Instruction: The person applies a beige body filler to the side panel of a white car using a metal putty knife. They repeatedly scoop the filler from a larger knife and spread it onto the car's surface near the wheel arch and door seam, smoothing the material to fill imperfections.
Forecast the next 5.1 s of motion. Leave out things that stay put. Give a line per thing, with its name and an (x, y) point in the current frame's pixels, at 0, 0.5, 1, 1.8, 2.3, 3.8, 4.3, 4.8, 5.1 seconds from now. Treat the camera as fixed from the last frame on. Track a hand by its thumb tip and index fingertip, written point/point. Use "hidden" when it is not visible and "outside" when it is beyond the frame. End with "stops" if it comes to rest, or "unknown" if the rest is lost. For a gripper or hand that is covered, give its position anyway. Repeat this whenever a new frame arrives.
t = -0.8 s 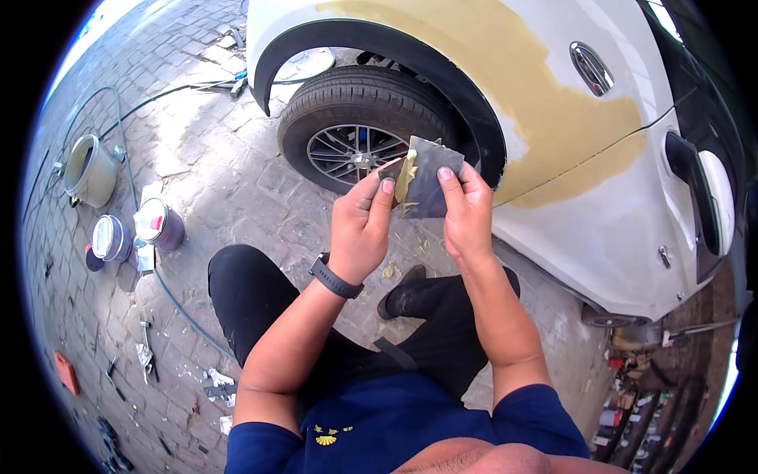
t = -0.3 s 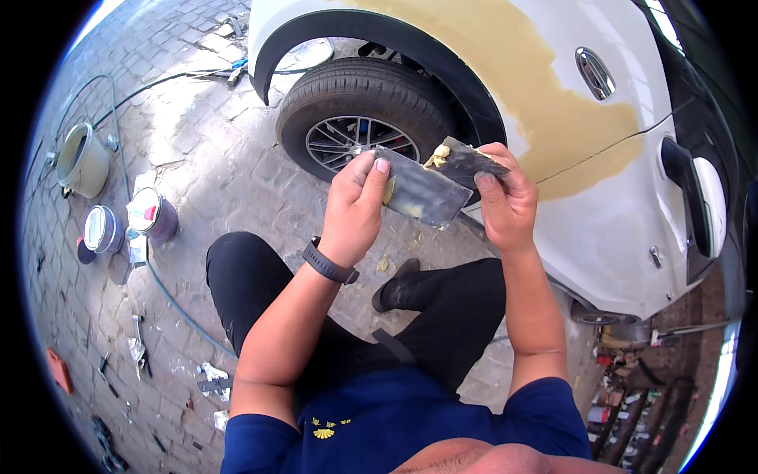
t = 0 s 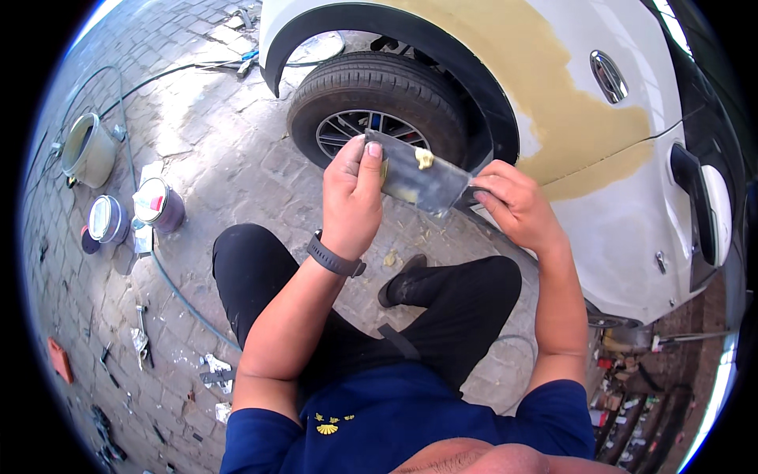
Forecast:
larger metal putty knife: (416, 174) (402, 146) (420, 127) (430, 123) (423, 125) (429, 131) (432, 133) (430, 136) (427, 138)
metal putty spreader blade: (471, 193) (446, 152) outside outside outside hidden hidden outside (513, 22)
left hand: (377, 143)/(390, 151) (390, 145)/(404, 126) (398, 124)/(406, 125) (414, 120)/(421, 121) (406, 120)/(412, 119) (412, 128)/(417, 125) (416, 129)/(421, 127) (413, 132)/(418, 129) (409, 133)/(413, 131)
right hand: (483, 192)/(476, 181) (459, 145)/(453, 129) outside outside outside/(415, 2) outside outside (467, 14)/(440, 14) (505, 48)/(479, 40)

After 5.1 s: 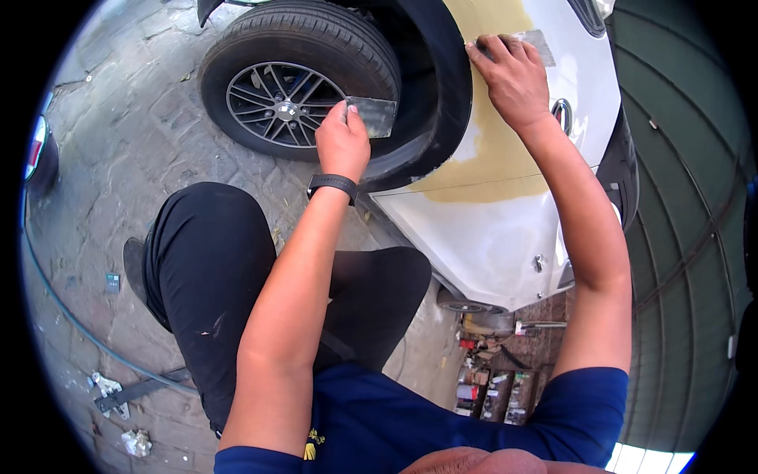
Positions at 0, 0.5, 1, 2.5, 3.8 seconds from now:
larger metal putty knife: (370, 116) (360, 121) (352, 119) (355, 127) (394, 50)
metal putty spreader blade: (516, 47) (510, 115) hidden (513, 97) (499, 11)
left hand: (354, 106)/(354, 104) (344, 111)/(346, 111) (336, 108)/(336, 111) (340, 114)/(340, 118) (344, 21)/(365, 33)
right hand: (494, 64)/(474, 45) (487, 127)/(476, 108) outside (491, 112)/(478, 94) (514, 20)/(499, 10)

